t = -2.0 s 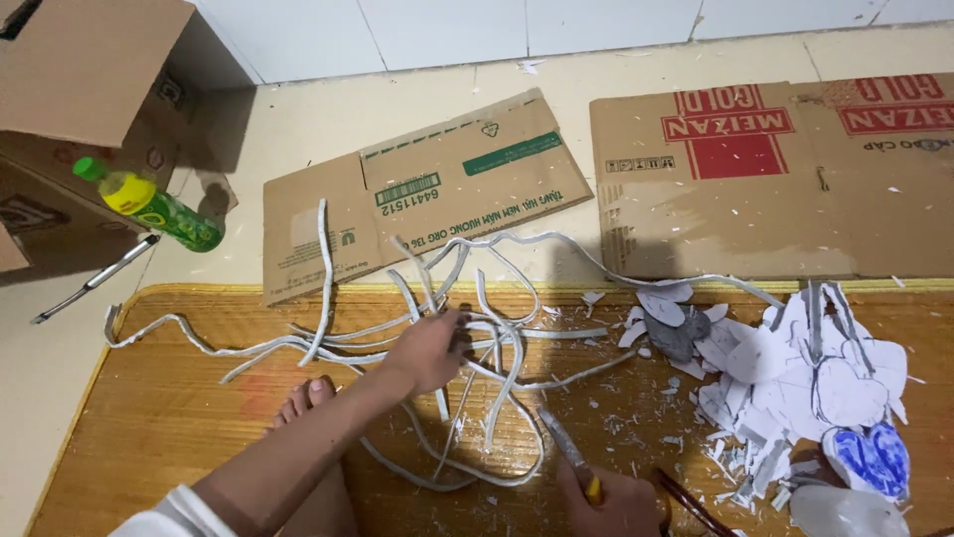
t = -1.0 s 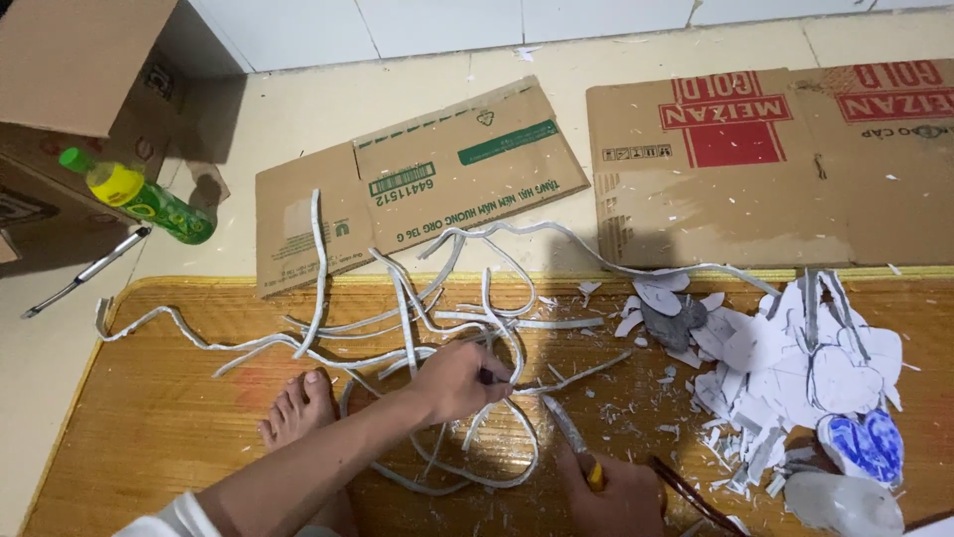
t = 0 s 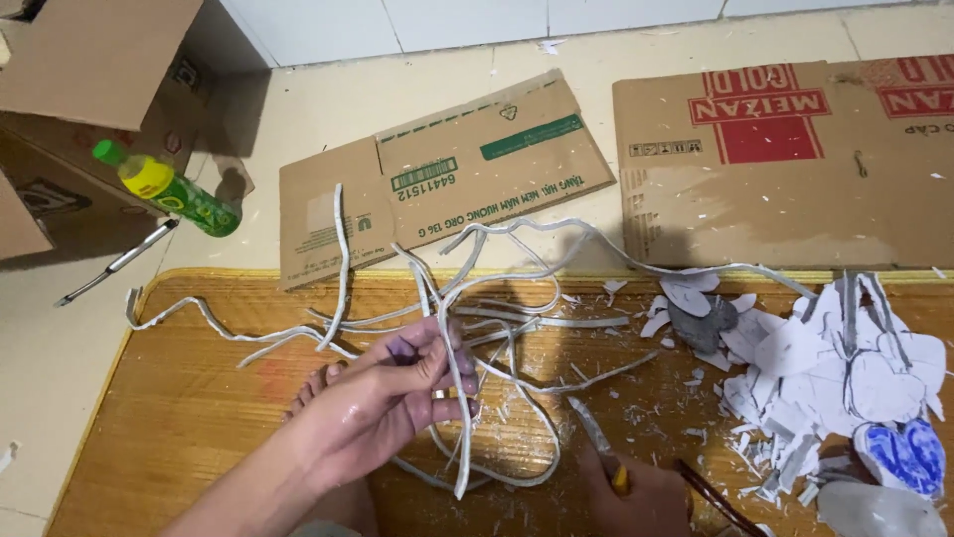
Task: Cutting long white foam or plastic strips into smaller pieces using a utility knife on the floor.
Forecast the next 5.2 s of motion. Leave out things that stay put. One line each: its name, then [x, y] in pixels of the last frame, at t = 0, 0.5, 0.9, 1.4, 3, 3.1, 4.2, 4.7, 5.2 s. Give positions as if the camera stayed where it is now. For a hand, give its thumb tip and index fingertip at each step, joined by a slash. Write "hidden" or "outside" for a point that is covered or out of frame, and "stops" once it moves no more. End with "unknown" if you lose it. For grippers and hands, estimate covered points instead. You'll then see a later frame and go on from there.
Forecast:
knife with yellow handle: [605, 452] [605, 454] [602, 455] [600, 455] [681, 430] [641, 455] [693, 422] [541, 497] [566, 490]
long white foam strip: [444, 310] [481, 375] [479, 388] [456, 413] [450, 513] [458, 489] [487, 492] [493, 504] [496, 502]
left hand: [440, 360]/[452, 340] [480, 455]/[492, 428] [481, 468]/[494, 383] [461, 414]/[488, 431] [382, 454]/[372, 426] [387, 437]/[386, 406] [480, 517]/outside [484, 493]/[510, 496] [484, 496]/[510, 519]
right hand: [588, 456]/[597, 484] [587, 456]/[598, 498] [584, 461]/[604, 508] [584, 461]/[599, 502] [657, 430]/[652, 465] [634, 441]/[622, 461] [656, 413]/[654, 465] [540, 475]/[560, 525] [573, 454]/[577, 487]

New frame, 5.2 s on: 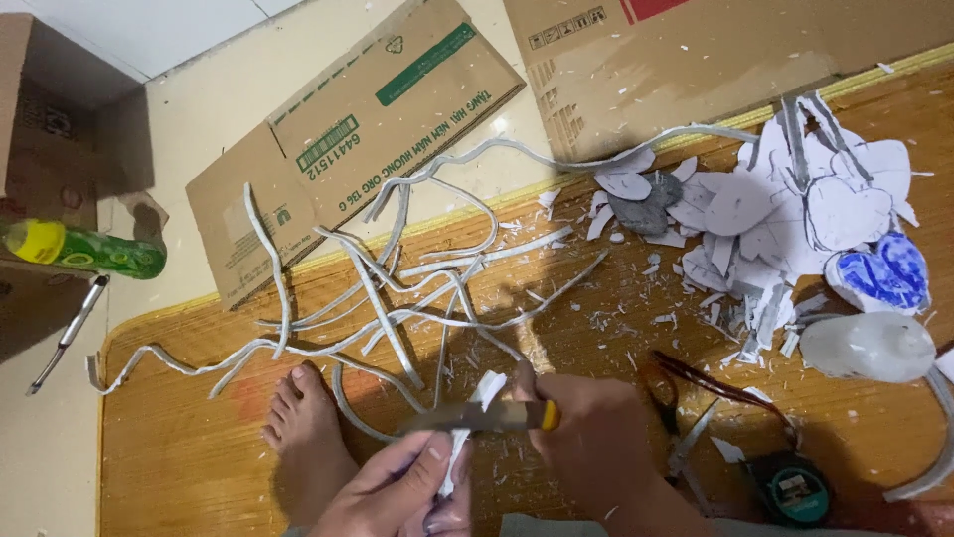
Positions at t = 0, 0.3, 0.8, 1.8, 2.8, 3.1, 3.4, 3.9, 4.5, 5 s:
knife with yellow handle: [519, 416] [531, 398] [602, 331] [502, 430] [516, 406] [530, 388] [533, 393] [498, 441] [585, 337] [508, 448]
long white foam strip: [453, 450] [448, 441] [419, 432] [463, 458] [458, 451] [462, 459] [456, 465] [466, 428] [452, 445] [443, 440]
left hand: [435, 450]/[468, 462] [428, 443]/[467, 445] [404, 442]/[433, 445] [444, 462]/[471, 441] [441, 476]/[460, 447] [442, 481]/[463, 441] [434, 474]/[460, 473] [455, 465]/[471, 469] [445, 475]/[459, 470] [440, 450]/[452, 437]
right hand: [514, 380]/[533, 409] [537, 363]/[552, 406] [587, 334]/[600, 360] [513, 410]/[517, 426] [509, 379]/[536, 427] [513, 371]/[525, 405] [515, 375]/[518, 416] [492, 407]/[519, 444] [561, 338]/[590, 383] [494, 394]/[525, 443]

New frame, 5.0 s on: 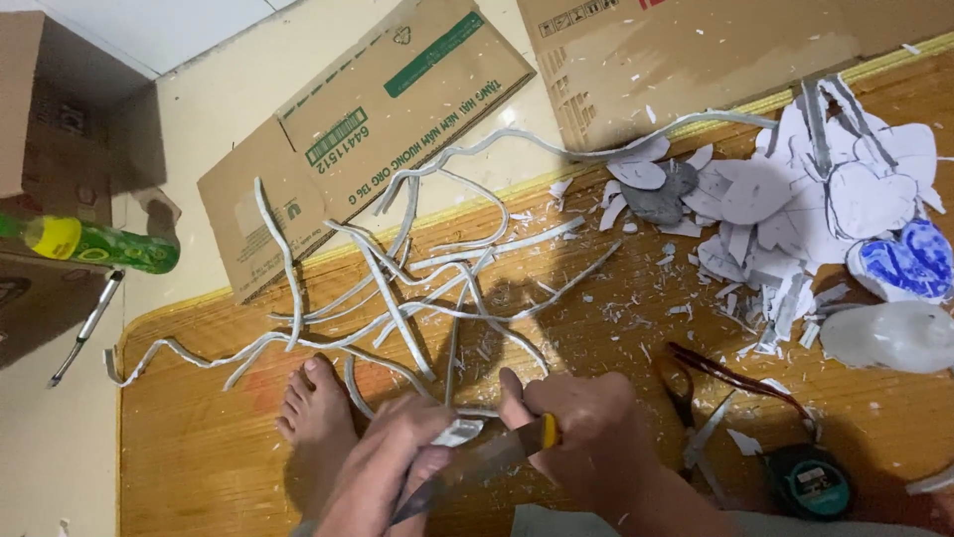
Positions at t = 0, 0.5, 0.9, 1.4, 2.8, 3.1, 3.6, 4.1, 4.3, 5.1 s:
knife with yellow handle: [517, 443] [515, 457] [504, 453] [489, 438] [499, 428] [511, 418] [612, 311] [506, 434] [507, 430] [537, 380]
long white foam strip: [452, 436] [460, 455] [445, 456] [245, 447] [473, 410] [474, 402] [472, 446] [472, 418] [476, 414] [471, 432]
left hand: [448, 445]/[460, 432] [465, 460]/[463, 447] [430, 460]/[437, 447] [388, 441]/[395, 430] [467, 455]/[479, 422] [458, 441]/[478, 415] [459, 460]/[472, 457] [463, 450]/[477, 433] [463, 453]/[481, 427] [458, 454]/[483, 445]
right hand: [502, 389]/[534, 438] [490, 407]/[521, 446] [483, 423]/[519, 463] [479, 435]/[510, 464] [500, 404]/[519, 421] [515, 379]/[534, 412] [594, 305]/[586, 313] [510, 390]/[537, 429] [512, 390]/[537, 428] [531, 350]/[550, 387]

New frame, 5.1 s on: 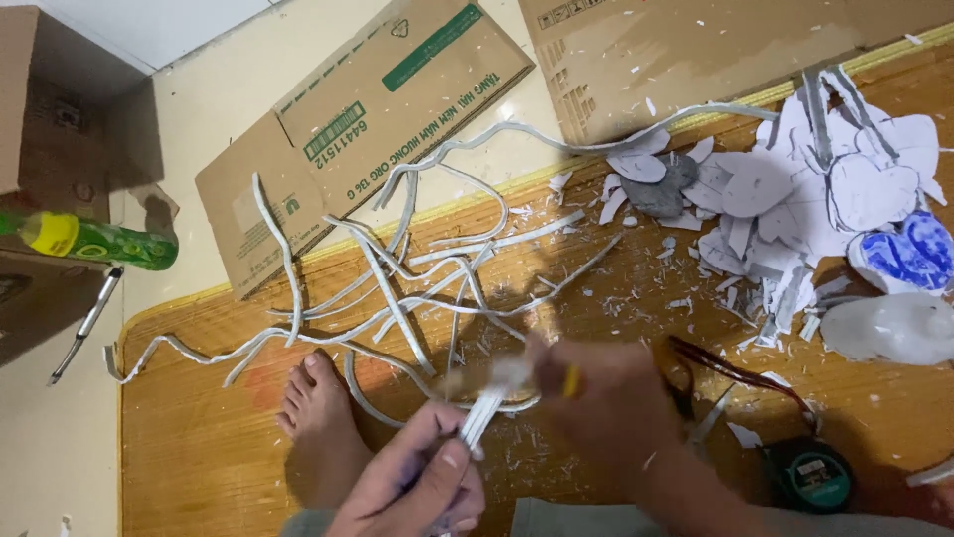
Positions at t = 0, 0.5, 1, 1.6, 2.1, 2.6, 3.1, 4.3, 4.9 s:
knife with yellow handle: [540, 377] [538, 374] [516, 432] [548, 367] [510, 432] [527, 412] [532, 413] [522, 431] [492, 445]
long white foam strip: [473, 430] [478, 446] [491, 420] [470, 440] [472, 427] [467, 456] [466, 461] [488, 431] [465, 426]
left hand: [459, 452]/[484, 443] [465, 471]/[494, 449] [473, 471]/[490, 466] [459, 474]/[490, 448] [447, 461]/[481, 455] [443, 459]/[473, 470] [435, 456]/[477, 448] [459, 471]/[483, 476] [451, 469]/[481, 438]
right hand: [533, 347]/[552, 384] [527, 358]/[556, 405] [503, 398]/[539, 431] [547, 341]/[563, 385] [500, 389]/[520, 399] [534, 348]/[557, 399] [536, 352]/[563, 403] [518, 372]/[542, 406] [489, 399]/[524, 420]

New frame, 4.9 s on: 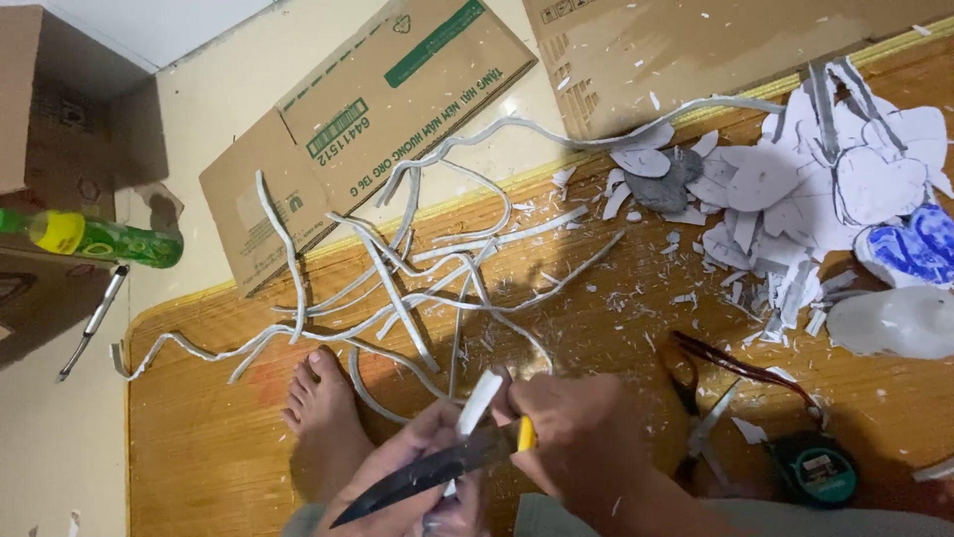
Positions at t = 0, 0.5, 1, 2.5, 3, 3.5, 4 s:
knife with yellow handle: [492, 445] [504, 451] [535, 403] [498, 493] [505, 496] [516, 497] [485, 482]
long white foam strip: [465, 425] [481, 441] [474, 447] outside outside [476, 530] outside
left hand: [451, 468]/[481, 437] [468, 461]/[478, 445] [455, 475]/[476, 432] [452, 518]/[483, 481] outside/[494, 495] [470, 501]/[489, 508] [422, 520]/[450, 469]
right hand: [489, 398]/[524, 420] [503, 387]/[522, 415] [555, 327]/[566, 374] [524, 494]/[528, 473] [539, 491]/[541, 483] [529, 497]/[532, 494] [505, 496]/[511, 462]

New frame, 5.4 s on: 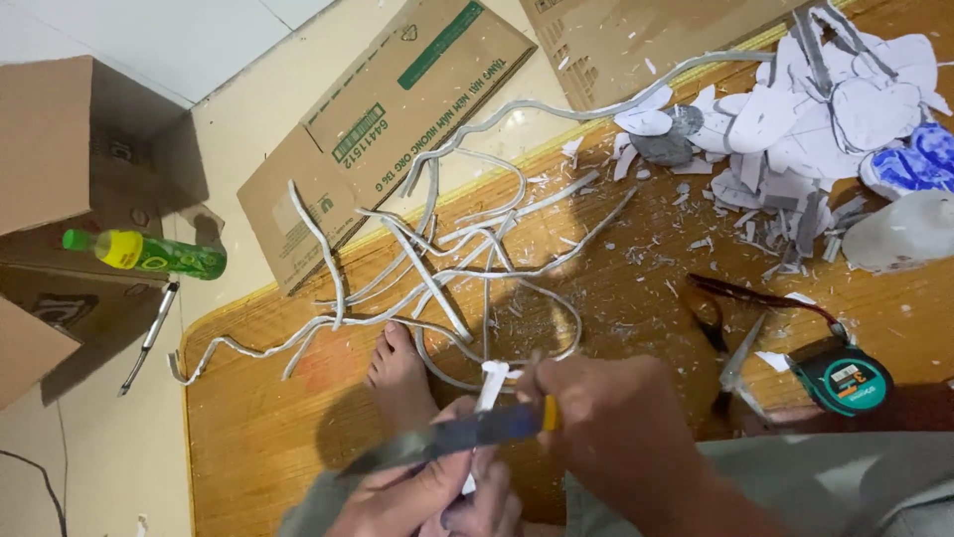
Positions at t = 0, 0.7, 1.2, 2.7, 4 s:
knife with yellow handle: [510, 422] [502, 440] [502, 437] [503, 440] [552, 404]
long white foam strip: [475, 452] [471, 417] [474, 420] [480, 419] [472, 444]
left hand: [456, 447]/[492, 436] [450, 447]/[484, 433] [475, 459]/[488, 442] [459, 460]/[501, 443] [454, 474]/[478, 495]
right hand: [530, 405]/[540, 408] [532, 418]/[534, 420] [524, 405]/[541, 416] [534, 432]/[534, 422] [571, 351]/[591, 362]

